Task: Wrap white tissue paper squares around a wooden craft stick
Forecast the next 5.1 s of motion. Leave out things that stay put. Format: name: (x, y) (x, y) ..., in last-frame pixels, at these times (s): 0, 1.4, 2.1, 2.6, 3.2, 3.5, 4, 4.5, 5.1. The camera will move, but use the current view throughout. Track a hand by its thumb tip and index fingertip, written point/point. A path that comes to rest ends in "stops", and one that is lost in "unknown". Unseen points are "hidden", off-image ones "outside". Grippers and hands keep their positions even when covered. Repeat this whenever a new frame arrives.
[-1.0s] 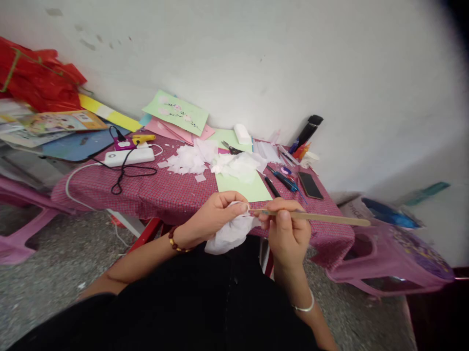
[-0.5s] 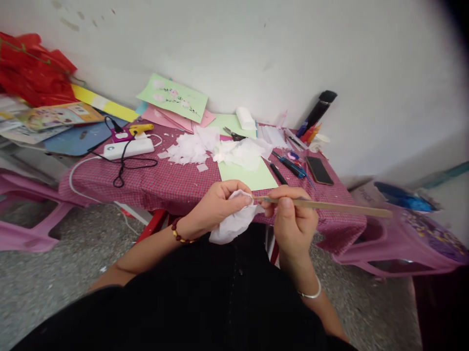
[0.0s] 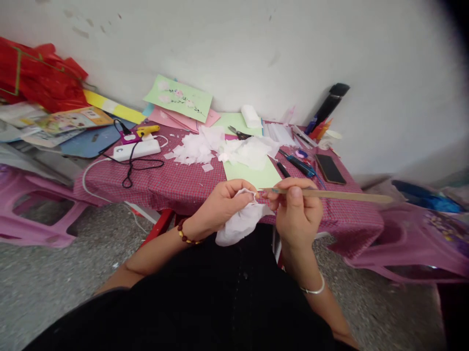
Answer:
flat wooden craft stick: (324, 194) (277, 176) (265, 158) (266, 159) (267, 162) (268, 161) (266, 161) (283, 161) (262, 143)
white tissue paper sheet: (240, 220) (236, 186) (243, 157) (244, 155) (242, 160) (241, 162) (241, 164) (242, 157) (241, 154)
left hand: (258, 197)/(257, 200) (245, 166)/(242, 168) (244, 145)/(246, 145) (247, 146)/(250, 148) (249, 148)/(249, 150) (245, 150)/(245, 151) (246, 156)/(251, 152) (234, 146)/(232, 147) (240, 137)/(243, 137)
right hand: (293, 188)/(281, 189) (257, 165)/(253, 163) (250, 144)/(248, 146) (251, 147)/(251, 148) (252, 148)/(250, 148) (252, 147)/(249, 152) (253, 150)/(252, 154) (266, 148)/(266, 152) (258, 132)/(255, 132)

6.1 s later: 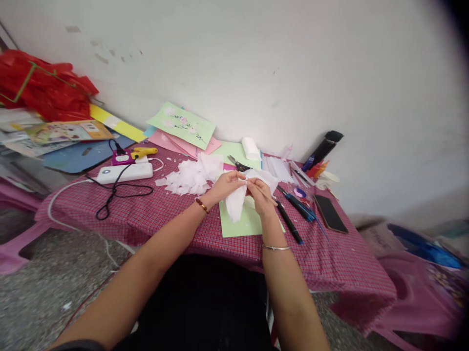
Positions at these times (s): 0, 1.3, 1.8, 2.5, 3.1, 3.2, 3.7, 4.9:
left hand: (246, 183)/(246, 180) (246, 185)/(246, 186) (246, 185)/(245, 188) (247, 187)/(244, 189) (245, 189)/(244, 190) (245, 189)/(244, 191) (241, 186)/(240, 187) (242, 190)/(245, 185)

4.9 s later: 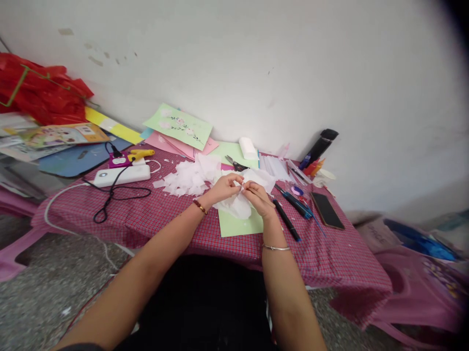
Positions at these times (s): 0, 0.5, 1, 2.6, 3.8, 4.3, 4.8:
left hand: (239, 190)/(243, 185) (237, 191)/(246, 178) (238, 186)/(237, 185) (239, 179)/(239, 184) (242, 185)/(240, 187) stops
right hand: (243, 191)/(245, 192) (243, 192)/(245, 193) (244, 189)/(245, 191) (247, 186)/(247, 188) (251, 183)/(248, 185) (247, 184)/(246, 186) (250, 183)/(249, 184)

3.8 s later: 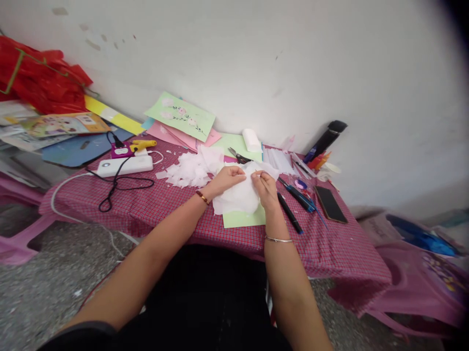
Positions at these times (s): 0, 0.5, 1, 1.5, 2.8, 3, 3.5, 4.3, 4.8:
flat wooden craft stick: (265, 186) (263, 185) (265, 185) (267, 184) (275, 184) (266, 179) (269, 173) (268, 175) (280, 176)
white tissue paper sheet: (238, 196) (239, 194) (240, 192) (238, 182) (246, 180) (243, 178) (241, 183) (246, 191) (249, 185)
left hand: (245, 177)/(243, 179) (244, 177)/(244, 180) (244, 178)/(242, 180) (237, 167)/(232, 165) (236, 169)/(241, 160) (238, 169)/(242, 167) (239, 162)/(245, 167) (252, 184)/(246, 189) (252, 181)/(247, 179)
right hand: (254, 175)/(251, 177) (250, 176)/(249, 178) (254, 175)/(253, 176) (257, 174)/(255, 174) (268, 171)/(261, 166) (256, 171)/(248, 173) (254, 171)/(254, 178) (259, 170)/(250, 180) (273, 170)/(268, 170)

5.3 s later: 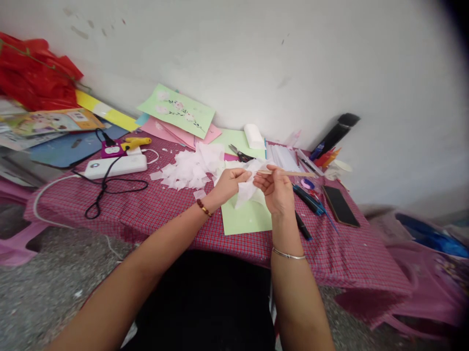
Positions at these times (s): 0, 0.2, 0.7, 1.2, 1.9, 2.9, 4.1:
white tissue paper sheet: (248, 188) (247, 188) (245, 189) (255, 186) (248, 203) (245, 197) (244, 201)
left hand: (253, 173)/(246, 184) (253, 173)/(246, 183) (253, 176)/(248, 175) (259, 177)/(262, 175) (248, 183)/(255, 168) (251, 176)/(251, 175) (252, 176)/(254, 178)

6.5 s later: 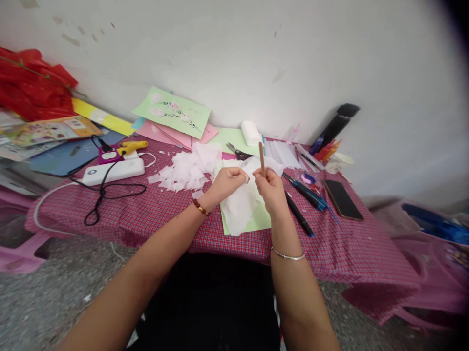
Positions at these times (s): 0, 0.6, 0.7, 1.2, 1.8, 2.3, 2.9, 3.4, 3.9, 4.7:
white tissue paper sheet: (240, 203) (241, 203) (240, 203) (244, 204) (236, 205) (237, 205) (231, 207) stops
left hand: (246, 179)/(247, 183) (249, 177)/(247, 185) (248, 178)/(245, 185) (249, 182)/(249, 178) (249, 178)/(244, 179) (247, 179)/(242, 184) (245, 182)/(242, 184) (234, 176)/(238, 171) (243, 182)/(239, 185) (245, 181)/(242, 182)
right hand: (256, 175)/(254, 176) (251, 177)/(252, 179) (252, 178)/(250, 178) (255, 175)/(252, 176) (250, 178)/(249, 180) (250, 180)/(246, 179) (248, 182)/(249, 185) (255, 175)/(253, 177) (247, 180)/(247, 178) (249, 183)/(247, 182)

